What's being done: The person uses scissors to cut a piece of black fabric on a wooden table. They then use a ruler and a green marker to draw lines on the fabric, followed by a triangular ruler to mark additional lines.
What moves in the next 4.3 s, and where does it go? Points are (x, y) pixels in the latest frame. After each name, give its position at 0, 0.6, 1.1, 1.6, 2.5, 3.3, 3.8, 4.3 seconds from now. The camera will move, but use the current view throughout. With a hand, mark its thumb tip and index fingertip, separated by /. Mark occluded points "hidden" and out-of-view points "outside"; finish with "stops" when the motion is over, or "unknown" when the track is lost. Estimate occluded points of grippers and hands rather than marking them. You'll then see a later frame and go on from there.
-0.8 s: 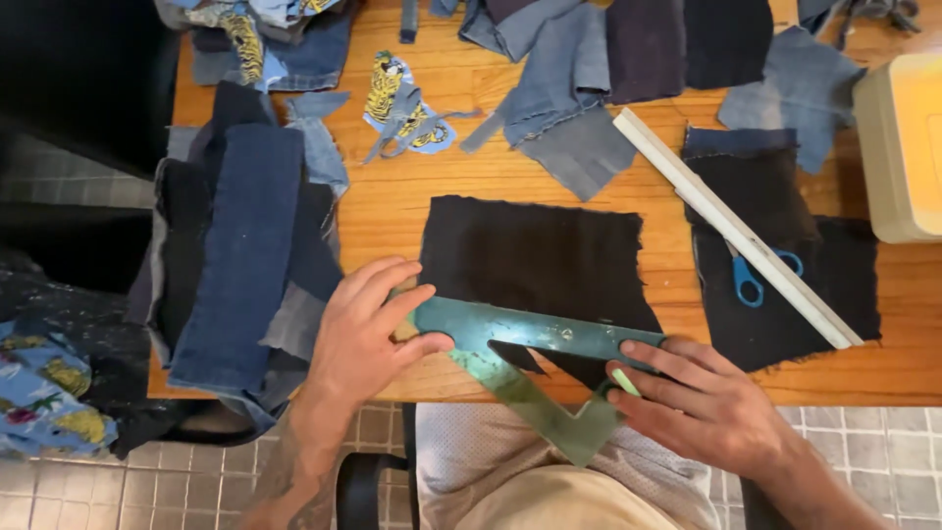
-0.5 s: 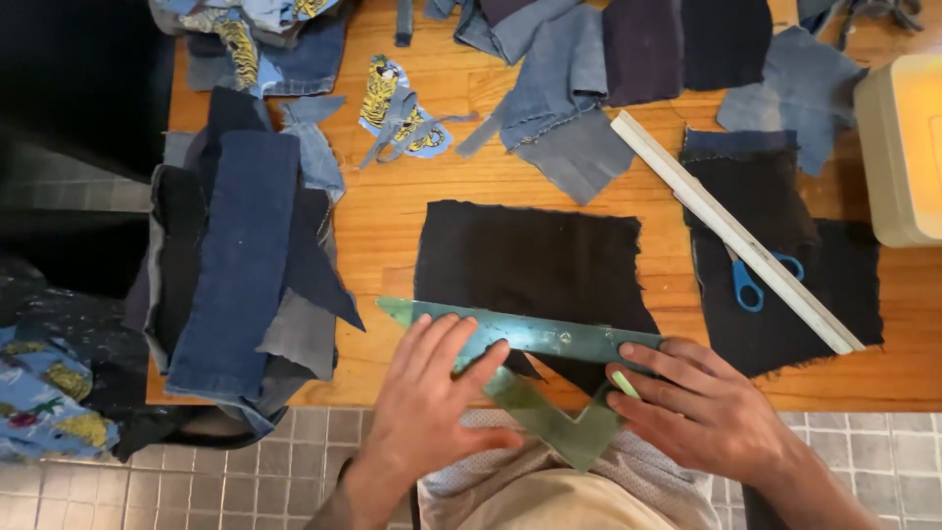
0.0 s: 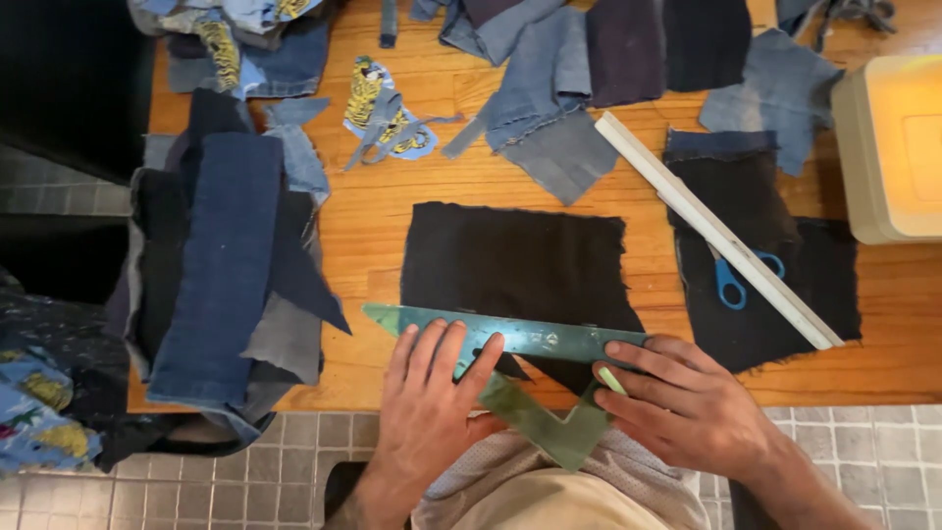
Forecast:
green transparent triangular ruler: (530, 371) (529, 372) (528, 369) (532, 374) (534, 370) (513, 369) (453, 150) (445, 141)
light green chalk marker: (612, 381) (607, 383) (599, 354) (406, 304) (541, 320) (706, 232) (781, 222) (781, 222)
blue-handled scissors: (734, 266) (734, 266) (734, 266) (734, 266) (734, 266) (734, 266) (734, 266) (723, 251)
left hand: (515, 423)/(499, 338) (509, 424)/(500, 337) (508, 427)/(500, 338) (507, 414)/(500, 337) (509, 420)/(501, 337) (440, 359)/(468, 345) (388, 159)/(421, 136) (564, 283)/(567, 208)
right hand: (607, 422)/(601, 399) (600, 428)/(597, 402) (612, 392)/(592, 378) (421, 290)/(412, 293) (561, 322)/(547, 315) (726, 238)/(723, 228) (793, 255)/(789, 235) (741, 277)/(750, 270)

